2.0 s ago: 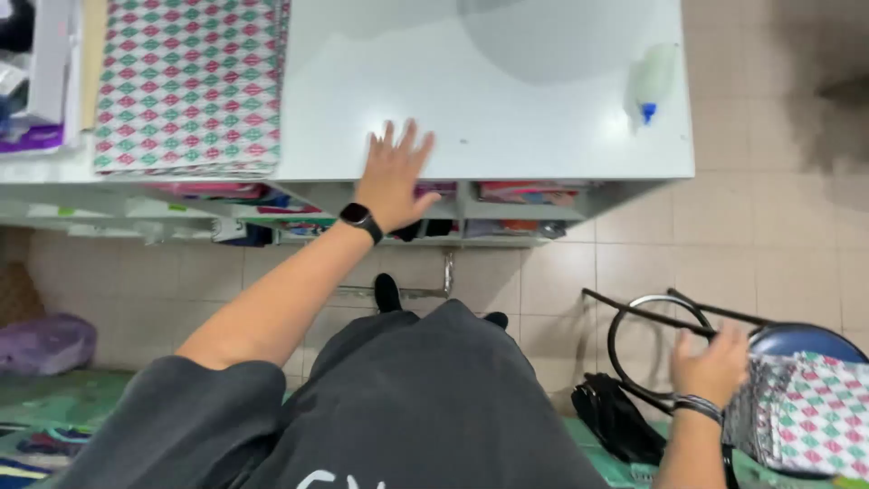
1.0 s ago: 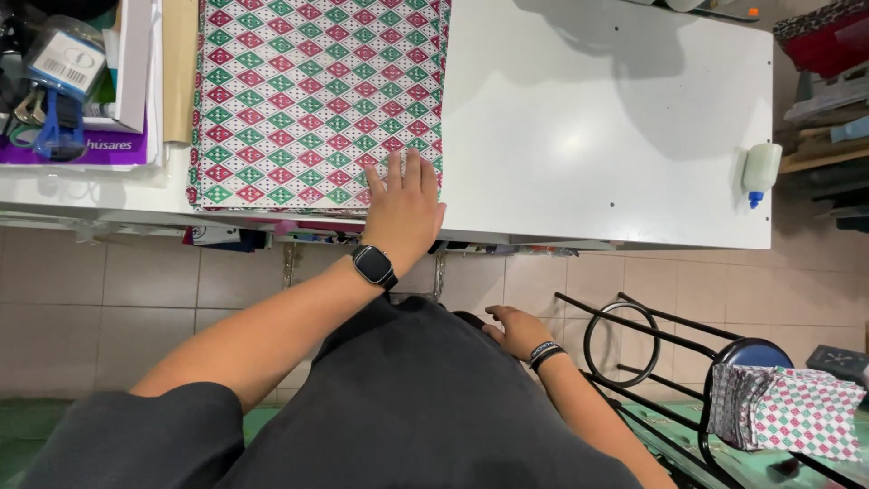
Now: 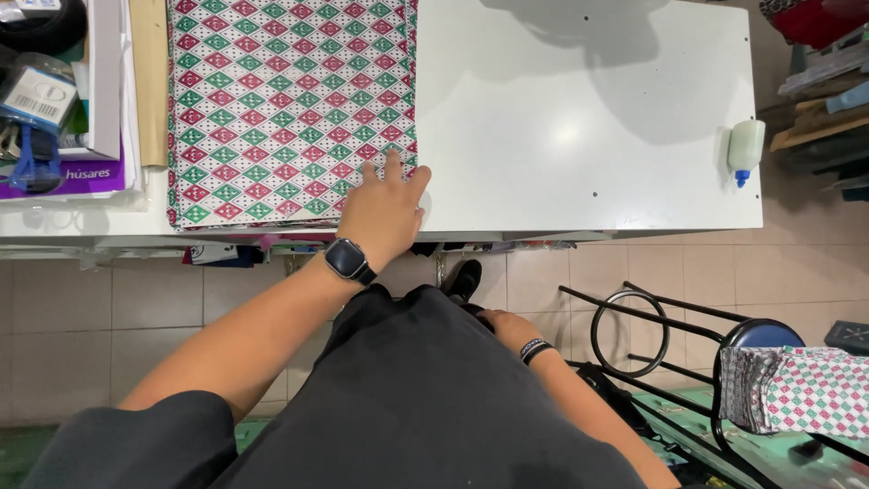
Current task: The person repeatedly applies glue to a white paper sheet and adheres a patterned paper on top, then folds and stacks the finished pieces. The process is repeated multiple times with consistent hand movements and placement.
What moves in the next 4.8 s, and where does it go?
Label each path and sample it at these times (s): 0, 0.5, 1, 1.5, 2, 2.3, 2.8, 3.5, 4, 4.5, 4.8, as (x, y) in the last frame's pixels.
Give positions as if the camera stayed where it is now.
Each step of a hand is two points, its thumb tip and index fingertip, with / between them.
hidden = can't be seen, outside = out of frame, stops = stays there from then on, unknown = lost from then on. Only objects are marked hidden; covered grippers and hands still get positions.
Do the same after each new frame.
red and green diamond-patterned paper sheet: (292, 103) (292, 103) (306, 84) (299, 77) (542, 52) (572, 64) (541, 127) (549, 104) stops
small glue bottle with blue cap: (745, 149) (745, 149) (745, 149) (745, 149) (745, 149) (745, 149) (745, 149) (828, 78) (763, 201) (717, 158) (741, 146)
left hand: (415, 212)/(418, 175) (404, 201)/(419, 163) (409, 212)/(422, 157) (377, 157)/(374, 141) (627, 140)/(631, 138) outside (521, 69)/(524, 34) (570, 150)/(570, 107) (575, 146)/(572, 103) (580, 143)/(571, 101) (583, 142)/(574, 101)
right hand: (482, 336)/(480, 318) (489, 267)/(474, 251) (527, 229)/(510, 226) (520, 213)/(503, 214) (514, 195)/(513, 168) (589, 188)/(660, 141) (563, 167)/(603, 143) (817, 67)/(854, 57) (773, 116)/(721, 115) (750, 94)/(686, 112) (822, 87)/(713, 91)

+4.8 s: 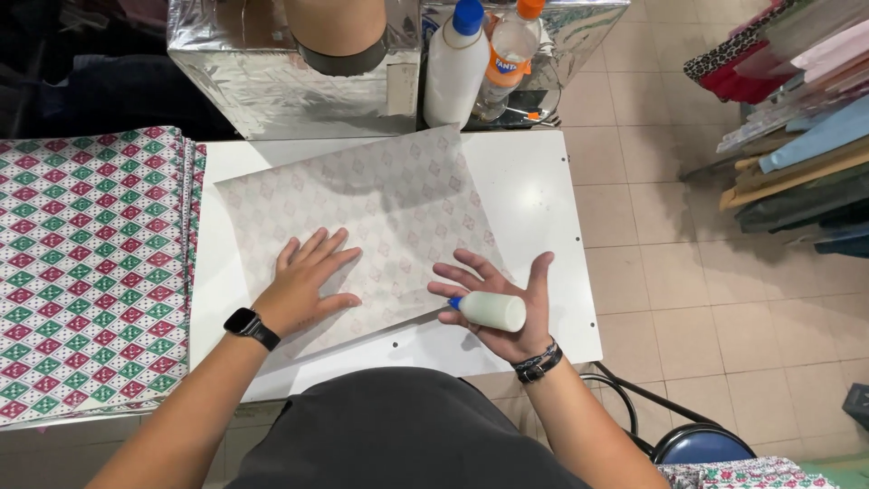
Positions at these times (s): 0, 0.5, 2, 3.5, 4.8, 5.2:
red and green diamond-patterned paper sheet: (361, 242) (371, 248) (374, 260) (362, 262) (346, 269) (333, 265)
small glue bottle with blue cap: (490, 311) (550, 254) (497, 134) (520, 284) (388, 325) (297, 345)
left hand: (360, 299)/(359, 252) (355, 312)/(357, 263) (460, 253)/(463, 198) (460, 257)/(461, 205) (264, 346)/(271, 307) (265, 342)/(272, 304)
right hand: (556, 250)/(455, 255) (637, 237)/(537, 220) (474, 131)/(482, 133) (491, 279)/(501, 278) (374, 311)/(378, 307) (268, 340)/(285, 333)

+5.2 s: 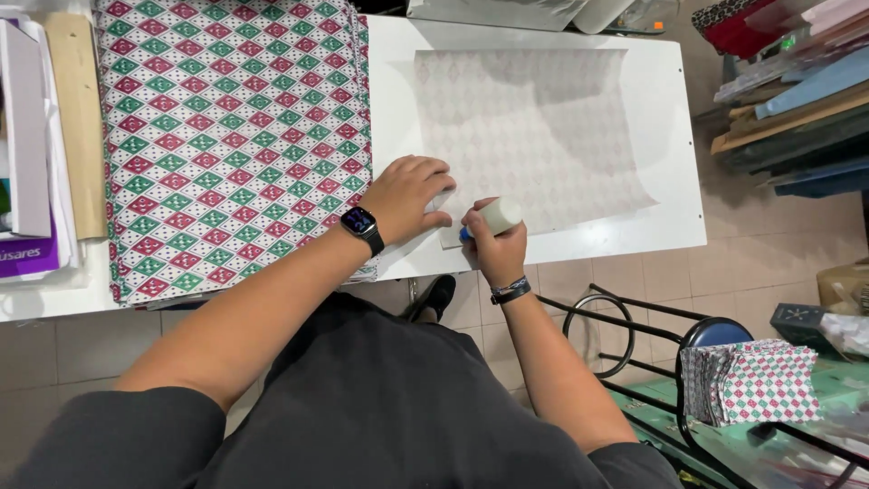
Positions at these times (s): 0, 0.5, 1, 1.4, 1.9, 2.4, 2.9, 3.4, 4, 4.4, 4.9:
red and green diamond-patterned paper sheet: (532, 143) (530, 144) (538, 147) (540, 144) (536, 145) (524, 142) (577, 169) (588, 156) (564, 153) (564, 154) (556, 150)
small glue bottle with blue cap: (494, 219) (486, 227) (554, 219) (601, 209) (652, 202) (725, 186) (674, 196) (693, 191) stops
left hand: (454, 218)/(449, 186) (449, 226)/(448, 186) (452, 228)/(449, 188) (453, 226)/(449, 188) (453, 227)/(448, 190) (481, 245)/(463, 210) (474, 209)/(499, 209) (501, 189)/(485, 192) (494, 174)/(476, 171) (499, 174)/(482, 144) (538, 216)/(530, 211)
right hand: (468, 213)/(474, 210) (454, 227)/(471, 218) (526, 215)/(540, 211) (576, 204)/(590, 204) (628, 192)/(638, 196) (721, 177)/(720, 185) (672, 181)/(681, 199) (716, 196)/(732, 183) (530, 236)/(547, 197) (530, 236)/(543, 202) (525, 255)/(542, 202)

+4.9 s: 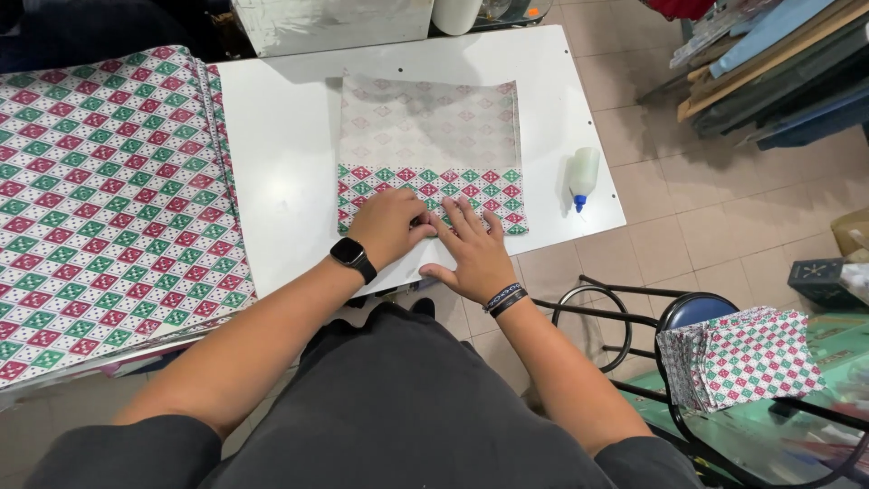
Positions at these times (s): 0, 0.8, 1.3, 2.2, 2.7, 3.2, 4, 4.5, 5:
red and green diamond-patterned paper sheet: (430, 160) (428, 167) (421, 170) (425, 155) (432, 197) (407, 186) (387, 187) stops
left hand: (429, 230)/(421, 226) (335, 239)/(335, 231) (426, 246)/(431, 237) (446, 256)/(469, 247) (410, 289)/(419, 289) (407, 270)/(412, 271) stops
right hand: (418, 272)/(430, 215) (493, 273)/(514, 246) (452, 300)/(463, 309) (504, 261)/(504, 263) (510, 267)/(500, 268) (469, 185)/(485, 155) (412, 227)/(417, 181) (417, 227)/(416, 188) (413, 234)/(409, 194)

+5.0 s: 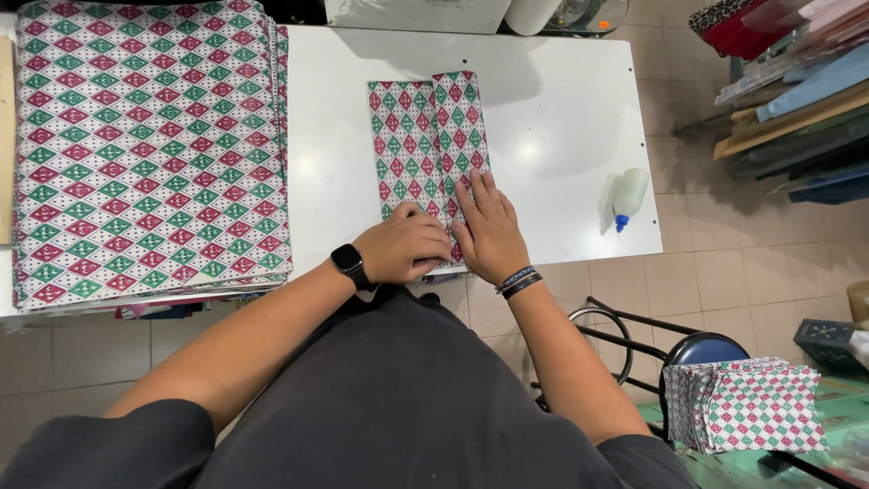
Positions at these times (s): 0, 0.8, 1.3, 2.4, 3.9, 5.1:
red and green diamond-patterned paper sheet: (432, 173) (431, 171) (428, 170) (422, 191) (396, 201) (409, 211)
left hand: (442, 259)/(446, 259) (461, 262)/(451, 260) (465, 262)/(458, 259) (398, 207)/(388, 171) (439, 301)/(440, 251) (429, 294)/(440, 241)
right hand: (453, 223)/(456, 183) (465, 271)/(462, 229) (494, 238)/(482, 204) (403, 242)/(402, 195) (466, 299)/(473, 286) (471, 367)/(463, 344)

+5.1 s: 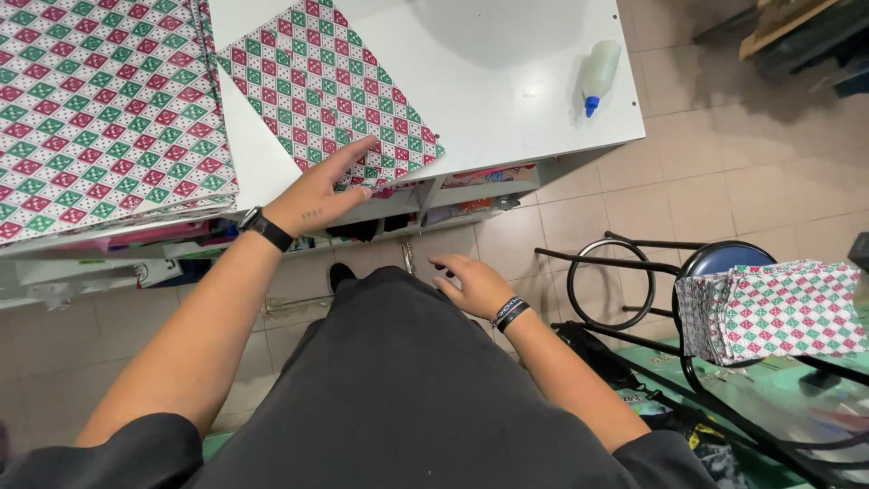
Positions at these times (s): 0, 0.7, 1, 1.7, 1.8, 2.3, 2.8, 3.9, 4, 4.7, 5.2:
red and green diamond-patterned paper sheet: (330, 102) (337, 111) (338, 88) (339, 98) (345, 100) (337, 96) (336, 101) (398, 131) (428, 156) outside (804, 298)
left hand: (367, 193)/(375, 138) (377, 190)/(390, 154) (383, 168)/(401, 116) (339, 136)/(333, 109) (347, 135)/(355, 96) (337, 139)/(329, 84) (315, 109)/(289, 52) (364, 215)/(369, 202) (362, 212)/(365, 204) (508, 202)/(532, 122) (521, 214)/(555, 143)
right hand: (437, 278)/(432, 259) (443, 282)/(437, 265) (414, 256)/(411, 239) (361, 130)/(412, 98) (351, 130)/(368, 91) (385, 112)/(431, 71) (433, 116)/(484, 86) (471, 192)/(474, 202) (497, 219)/(501, 226) (797, 341)/(787, 354) (795, 345)/(792, 347)

